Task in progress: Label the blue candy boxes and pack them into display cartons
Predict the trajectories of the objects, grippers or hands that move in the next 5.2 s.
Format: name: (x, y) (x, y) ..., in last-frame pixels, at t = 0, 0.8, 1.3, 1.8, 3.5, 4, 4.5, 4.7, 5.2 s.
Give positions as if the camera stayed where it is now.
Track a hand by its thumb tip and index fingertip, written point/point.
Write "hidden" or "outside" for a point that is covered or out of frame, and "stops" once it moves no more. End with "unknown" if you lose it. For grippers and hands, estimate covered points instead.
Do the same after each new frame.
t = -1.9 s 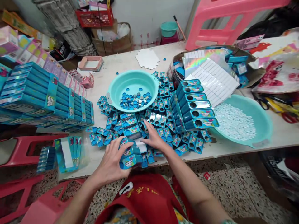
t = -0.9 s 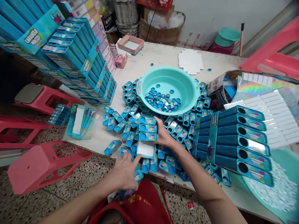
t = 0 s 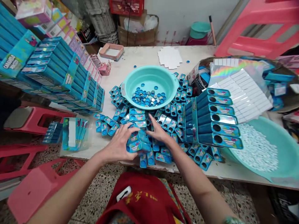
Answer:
teal basin of blue caps: (150, 87) (150, 87) (150, 87) (147, 88) (146, 63) stops
blue display carton: (139, 132) (136, 133) (136, 133) (136, 133) (141, 134) (152, 129) (163, 116) stops
bunch of blue candy boxes: (136, 141) (137, 131) (134, 139) (134, 139) hidden hidden hidden hidden hidden
left hand: (136, 153)/(139, 132) (149, 152)/(148, 129) (117, 141)/(114, 127) (132, 98)/(132, 98) (135, 119)/(134, 113) (148, 116)/(143, 108) (111, 115)/(111, 110) (75, 130)/(73, 130) (76, 129)/(77, 129)
right hand: (144, 132)/(147, 115) (157, 123)/(157, 118) (158, 122)/(163, 116) (159, 103)/(163, 101) (145, 126)/(149, 121) (153, 121)/(158, 118) (162, 111)/(172, 105) (103, 126)/(105, 117) unknown

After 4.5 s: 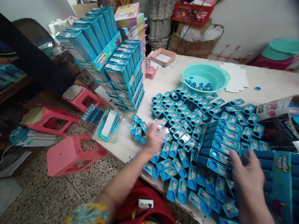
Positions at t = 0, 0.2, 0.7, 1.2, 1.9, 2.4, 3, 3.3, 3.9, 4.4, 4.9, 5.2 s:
blue display carton: (109, 124) (107, 123) (109, 123) (99, 112) (181, 129) (181, 129) (181, 129) (181, 129) (181, 129) (176, 131) (174, 140) (177, 139)
bunch of blue candy boxes: hidden hidden hidden hidden (139, 156) (137, 155) (137, 158) (136, 158) (137, 150) (132, 152) (181, 122) (187, 120)
left hand: (163, 129)/(162, 122) (113, 123)/(111, 122) (114, 122)/(113, 122) (108, 124)/(109, 120) (138, 160)/(138, 148) (135, 160)/(136, 151) (134, 151)/(133, 139) (138, 135)/(135, 129) (133, 155)/(136, 139) (134, 153)/(133, 136) (184, 133)/(194, 115) (183, 132)/(192, 115)
right hand: (230, 150)/(246, 146) (156, 141)/(159, 130) unknown

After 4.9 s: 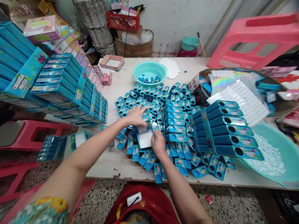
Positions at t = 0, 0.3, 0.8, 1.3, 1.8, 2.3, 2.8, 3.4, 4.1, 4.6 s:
blue display carton: (145, 134) (146, 132) (145, 130) (145, 130) (145, 130) (147, 131) (149, 130) (147, 130) (146, 128) (153, 110)
bunch of blue candy boxes: hidden hidden (128, 148) (131, 148) (130, 153) (128, 151) (151, 132) (151, 131) hidden hidden
left hand: (147, 125)/(149, 107) (145, 125)/(147, 108) (126, 151)/(123, 140) (126, 147)/(127, 136) (135, 156)/(126, 143) (134, 157)/(126, 143) (152, 144)/(152, 121) (150, 141)/(158, 124) (148, 113)/(142, 104) (149, 103)/(146, 99)
right hand: (155, 134)/(152, 130) (154, 135)/(157, 128) (139, 151)/(135, 147) (133, 160)/(133, 161) (140, 162)/(138, 158) (153, 142)/(155, 135) (158, 142)/(155, 135) (158, 145)/(156, 134) (144, 145)/(156, 130) (148, 122)/(156, 113)

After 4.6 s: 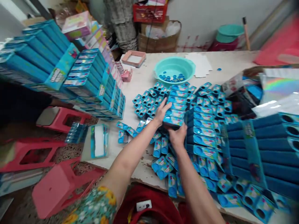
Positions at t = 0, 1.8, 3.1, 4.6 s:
blue display carton: (175, 112) (175, 105) stops
blue display carton: (99, 141) (125, 152) (138, 160) (137, 166)
bunch of blue candy boxes: hidden (162, 165) (164, 170) (139, 150)
left hand: (172, 104)/(169, 98) (134, 157)/(133, 155) (169, 183)/(165, 163) (126, 144)/(119, 132)
right hand: (167, 125)/(178, 117) (173, 204)/(175, 203) (161, 202)/(159, 191) (140, 165)/(145, 158)

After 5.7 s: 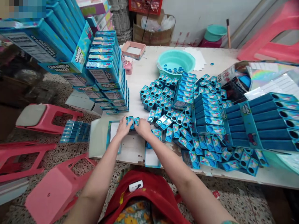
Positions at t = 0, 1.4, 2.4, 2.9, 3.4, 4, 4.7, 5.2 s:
blue display carton: (153, 151) (151, 148) (152, 152) (148, 151) (161, 96) (163, 93) stops
bunch of blue candy boxes: (133, 122) (153, 158) hidden hidden hidden hidden hidden hidden
blue display carton: (114, 136) (114, 136) (114, 136) (114, 136) (114, 136) (136, 137) stops
left hand: (132, 122)/(127, 116) (158, 170)/(168, 157) (149, 144)/(142, 136) (145, 139)/(145, 133) (144, 110)/(142, 105) (145, 142)/(141, 138) (203, 165)/(195, 151) (201, 164)/(192, 149)
right hand: (136, 123)/(140, 122) (163, 166)/(162, 156) (161, 151)/(163, 143) (158, 148)/(160, 136) (160, 106)/(170, 96) (178, 172)/(180, 167) (214, 168)/(212, 164) (199, 174)/(202, 163)

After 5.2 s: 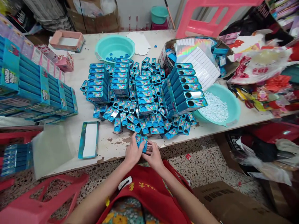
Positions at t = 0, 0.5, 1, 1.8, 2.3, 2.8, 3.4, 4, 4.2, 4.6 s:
blue display carton: (89, 139) (89, 139) (89, 139) (89, 139) (89, 139) (88, 148) (84, 143) stops
bunch of blue candy boxes: (142, 143) (115, 147) (100, 141) (107, 141) (93, 139) (82, 134) stops
bunch of blue candy boxes: hidden hidden hidden hidden hidden hidden (131, 127) (125, 129) (120, 130) (123, 128)
left hand: (143, 144)/(136, 133) (119, 149)/(109, 136) (103, 142)/(96, 134) (109, 150)/(107, 133) (98, 147)/(92, 128) (85, 143)/(88, 126) (121, 122)/(128, 118) (118, 134)/(123, 132) (114, 135)/(120, 129) (117, 136)/(115, 127)
right hand: (143, 153)/(146, 142) (134, 140)/(126, 134) (112, 140)/(111, 139) (113, 148)/(109, 131) (112, 148)/(112, 138) (100, 149)/(98, 144) (136, 134)/(137, 126) (130, 134)/(131, 130) (131, 135)/(128, 128) (132, 124)/(132, 122)

